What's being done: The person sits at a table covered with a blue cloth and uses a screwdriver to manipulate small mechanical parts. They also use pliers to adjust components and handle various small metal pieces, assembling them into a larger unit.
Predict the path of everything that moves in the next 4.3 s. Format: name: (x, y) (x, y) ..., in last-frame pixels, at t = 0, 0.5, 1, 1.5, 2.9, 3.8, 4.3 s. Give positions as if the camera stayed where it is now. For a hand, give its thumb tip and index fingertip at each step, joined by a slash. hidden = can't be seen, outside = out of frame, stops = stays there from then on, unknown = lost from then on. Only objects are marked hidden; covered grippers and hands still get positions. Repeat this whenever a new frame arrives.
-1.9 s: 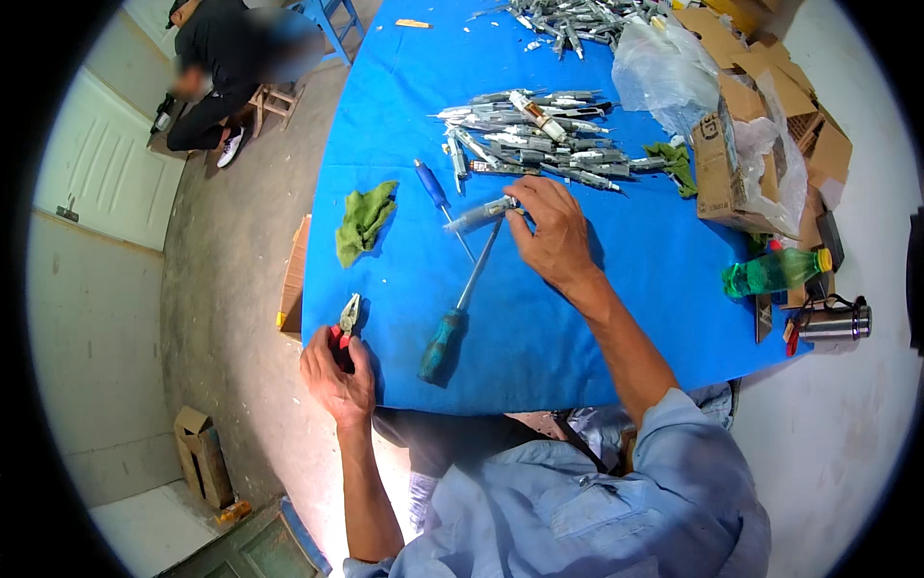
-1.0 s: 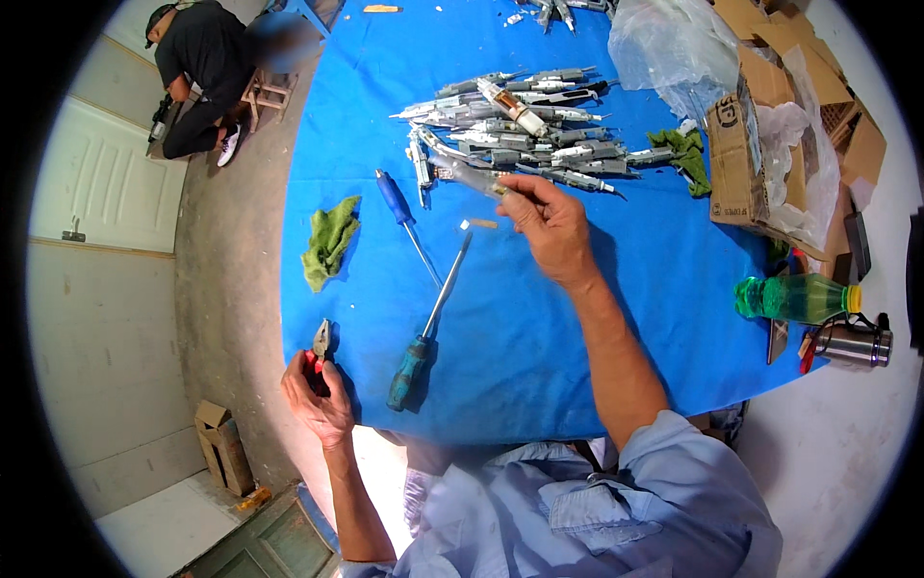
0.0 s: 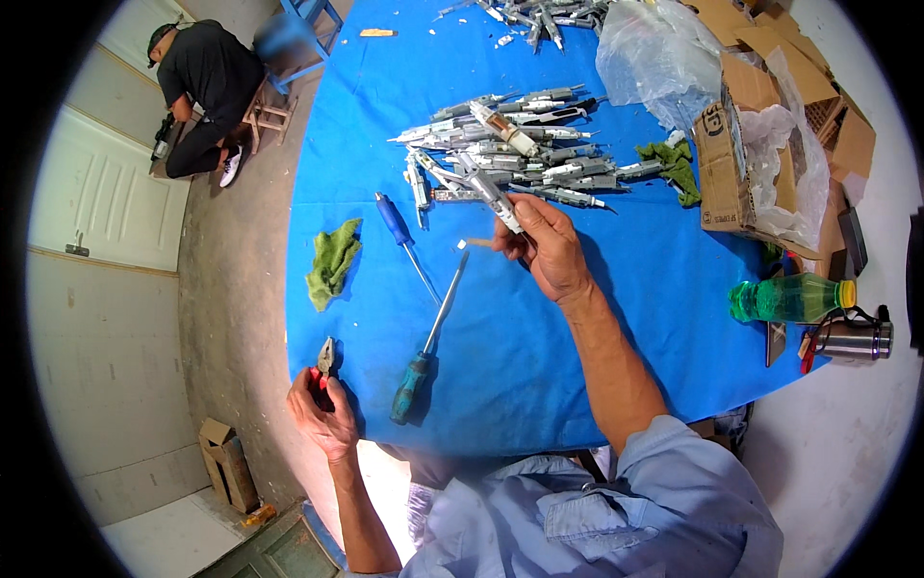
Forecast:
gray elongated mechanical part: (492, 197) (485, 196) (471, 199) (468, 200) (469, 215) (471, 213) (500, 211)
left hand: (331, 380)/(307, 369) (331, 380)/(307, 369) (330, 379)/(308, 369) (330, 379)/(308, 369) (330, 379)/(307, 369) (336, 376)/(316, 365) (345, 365)/(324, 357)
right hand: (522, 204)/(492, 204) (512, 208)/(490, 201) (501, 215)/(487, 203) (497, 219)/(486, 206) (488, 233)/(482, 209) (498, 225)/(494, 209) (528, 220)/(523, 216)

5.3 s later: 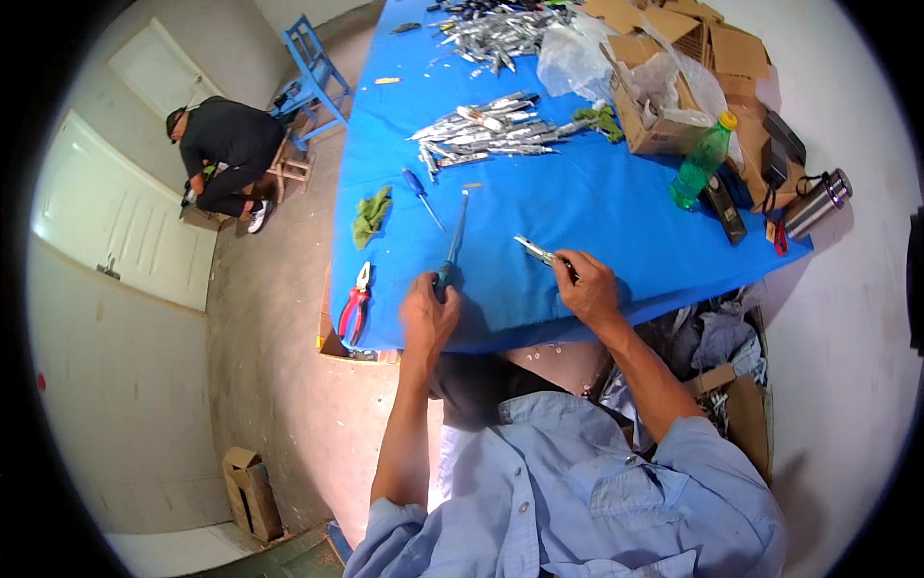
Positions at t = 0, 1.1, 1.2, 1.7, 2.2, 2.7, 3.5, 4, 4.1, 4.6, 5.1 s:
gray elongated mechanical part: (543, 254) (537, 274) stops
teal-handled screwdriver: (453, 254) (479, 335) (476, 333) (479, 326) (473, 323) (462, 343) (490, 369) (487, 362) (487, 360) (478, 363) (475, 344)
left hand: (448, 287)/(434, 275) (463, 376)/(457, 350) (461, 375)/(454, 349) (460, 370)/(456, 343) (450, 370)/(446, 341) (447, 385)/(434, 359) (467, 411)/(458, 385) (458, 405)/(449, 380) (457, 403)/(448, 378) (458, 408)/(446, 383) (458, 387)/(440, 364)
right hand: (557, 261)/(560, 255) (544, 288)/(547, 274) (539, 286)/(544, 273) (530, 284)/(535, 275) (531, 283)/(535, 274) (537, 278)/(540, 261) (590, 293)/(584, 299) (709, 422)/(710, 421) (723, 436)/(726, 435) (706, 350)/(705, 360) (536, 278)/(545, 260)

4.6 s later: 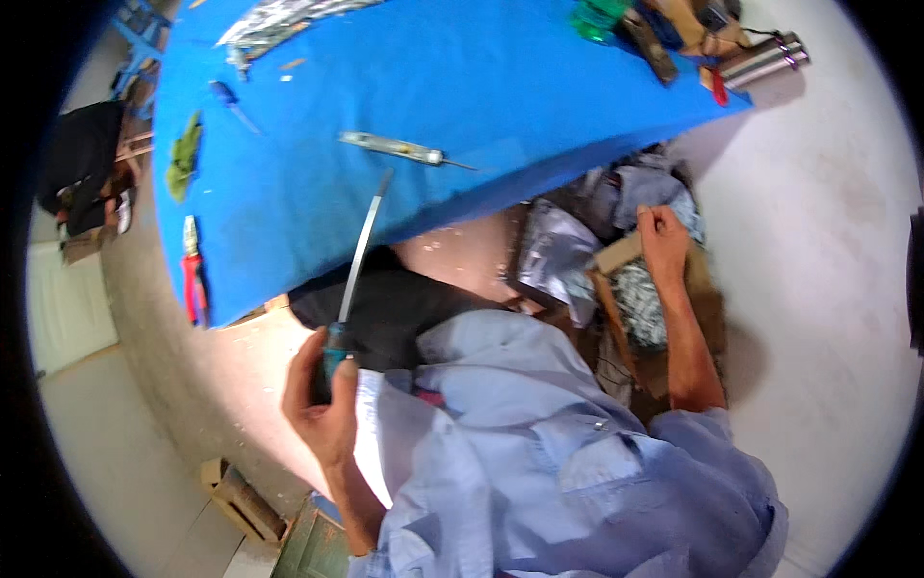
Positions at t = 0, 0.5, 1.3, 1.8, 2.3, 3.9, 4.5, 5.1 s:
teal-handled screwdriver: (346, 299) (327, 282) (321, 258) stops
left hand: (346, 365)/(320, 335) (328, 346)/(297, 320) (314, 321)/(293, 287) (316, 319)/(294, 283) (314, 318)/(293, 283) (314, 316)/(292, 288) (325, 320)/(302, 290) (312, 309)/(295, 281)
right hand: (642, 212)/(642, 224) (392, 156)/(401, 127) (395, 166)/(397, 148) stops

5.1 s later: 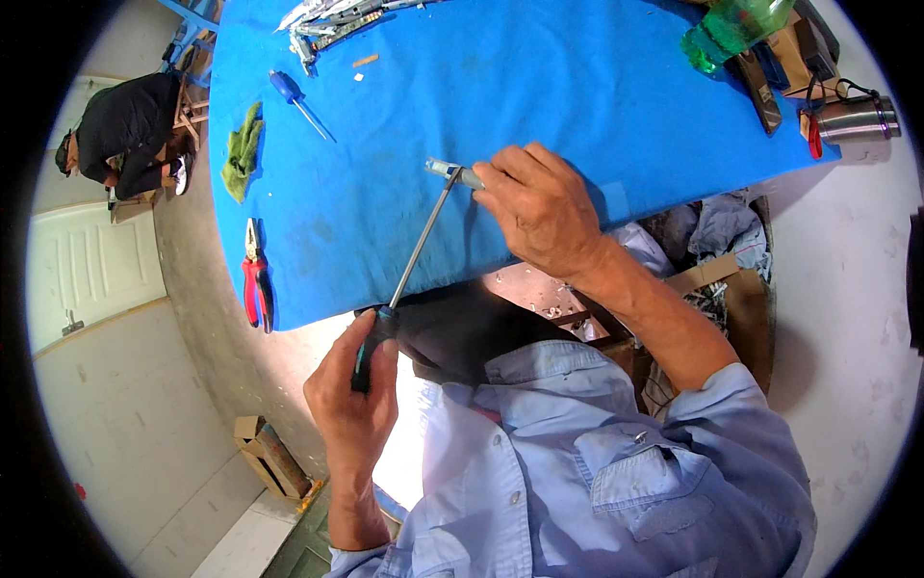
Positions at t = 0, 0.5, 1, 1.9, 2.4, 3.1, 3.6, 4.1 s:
teal-handled screwdriver: (399, 292) (394, 287) (401, 293) (382, 289) (369, 283) (389, 296) stops
left hand: (386, 341)/(369, 313) (387, 339)/(366, 314) (391, 348)/(377, 315) (365, 346)/(355, 311) (346, 321)/(341, 305) (373, 348)/(356, 320) (382, 346)/(363, 320) (380, 346)/(362, 317)

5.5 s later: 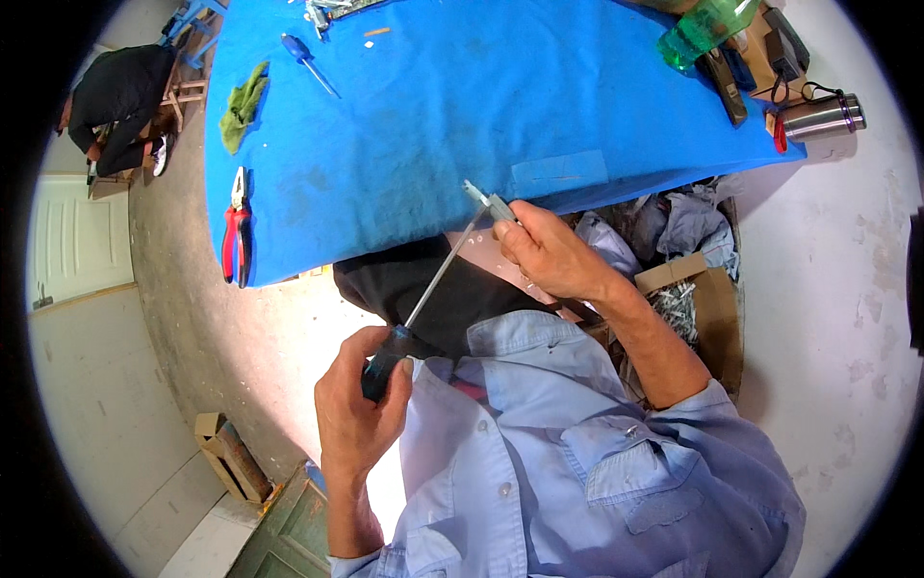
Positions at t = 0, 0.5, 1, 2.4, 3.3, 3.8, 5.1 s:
teal-handled screwdriver: (413, 316) (402, 302) (399, 303) (419, 304) stops
left hand: (404, 364)/(386, 330) (378, 357)/(380, 302) (384, 356)/(376, 303) (408, 357)/(397, 308) (393, 356)/(391, 303) (395, 359)/(401, 297) (403, 360)/(395, 312)

